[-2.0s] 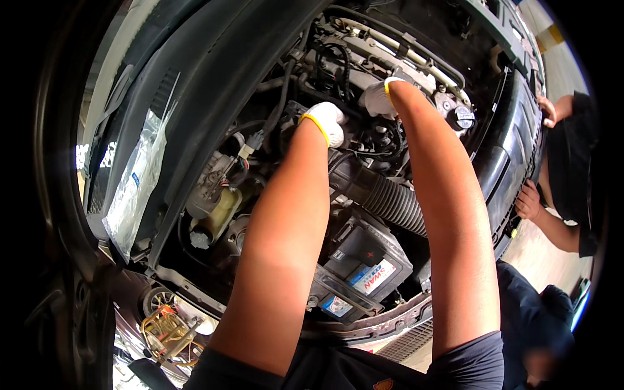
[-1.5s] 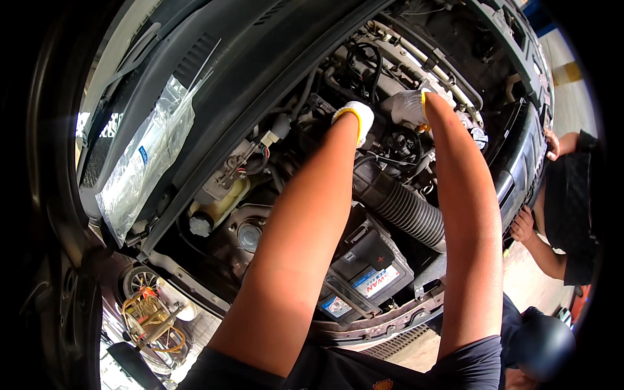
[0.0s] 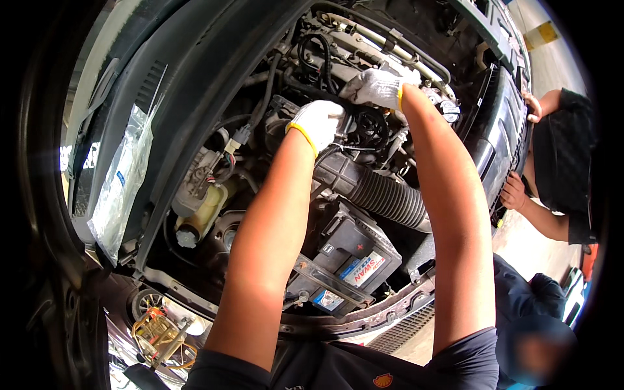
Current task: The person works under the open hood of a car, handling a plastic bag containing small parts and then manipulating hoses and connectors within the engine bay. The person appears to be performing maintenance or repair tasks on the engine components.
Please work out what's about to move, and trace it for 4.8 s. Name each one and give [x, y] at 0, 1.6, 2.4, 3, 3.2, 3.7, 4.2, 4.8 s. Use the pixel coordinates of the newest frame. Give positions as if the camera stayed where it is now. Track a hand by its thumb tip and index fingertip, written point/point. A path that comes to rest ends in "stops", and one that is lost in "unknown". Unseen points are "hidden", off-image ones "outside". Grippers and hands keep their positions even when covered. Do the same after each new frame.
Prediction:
black corrugated wire loom: [331, 82] [341, 83] [348, 83] [350, 81] [340, 81] [347, 79] stops
left hand: [333, 115]/[339, 117] [330, 130]/[326, 130] [336, 129]/[334, 125] [341, 119]/[341, 118] [335, 118]/[339, 116] [340, 122]/[344, 120] [347, 119]/[348, 113] [349, 122]/[349, 120]
right hand: [357, 104]/[343, 97] [355, 109]/[361, 107] [362, 112]/[358, 104] [360, 100]/[354, 99] [348, 98]/[347, 102] [355, 97]/[360, 105] [354, 96]/[358, 106] [367, 99]/[359, 93]

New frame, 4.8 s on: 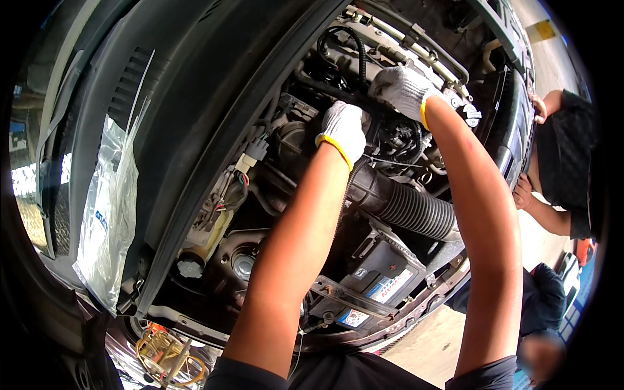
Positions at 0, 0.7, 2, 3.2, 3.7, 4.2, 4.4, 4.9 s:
left hand: [362, 123]/[361, 121] [355, 119]/[357, 112] [352, 119]/[353, 114] [366, 110]/[370, 110] [360, 115]/[360, 113] [362, 118]/[357, 116] [361, 119]/[357, 118] [354, 118]/[355, 116]
right hand: [382, 97]/[372, 90] [375, 96]/[369, 83] [390, 100]/[365, 87] [392, 90]/[381, 88] [387, 96]/[379, 92] [379, 98]/[370, 96] [374, 93]/[363, 84] [375, 92]/[366, 79]

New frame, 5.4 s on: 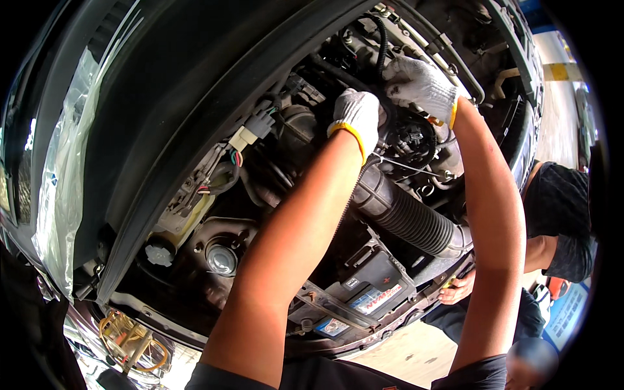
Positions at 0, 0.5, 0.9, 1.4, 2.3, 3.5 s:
left hand: [370, 110]/[372, 111] [374, 108]/[376, 108] [371, 105]/[376, 105] [374, 115]/[375, 116] [377, 79]/[367, 72] [387, 95]/[379, 91]
right hand: [390, 92]/[385, 79] [399, 101]/[388, 83] [398, 95]/[390, 79] [396, 94]/[380, 85] [399, 86]/[383, 82] [404, 81]/[394, 69]

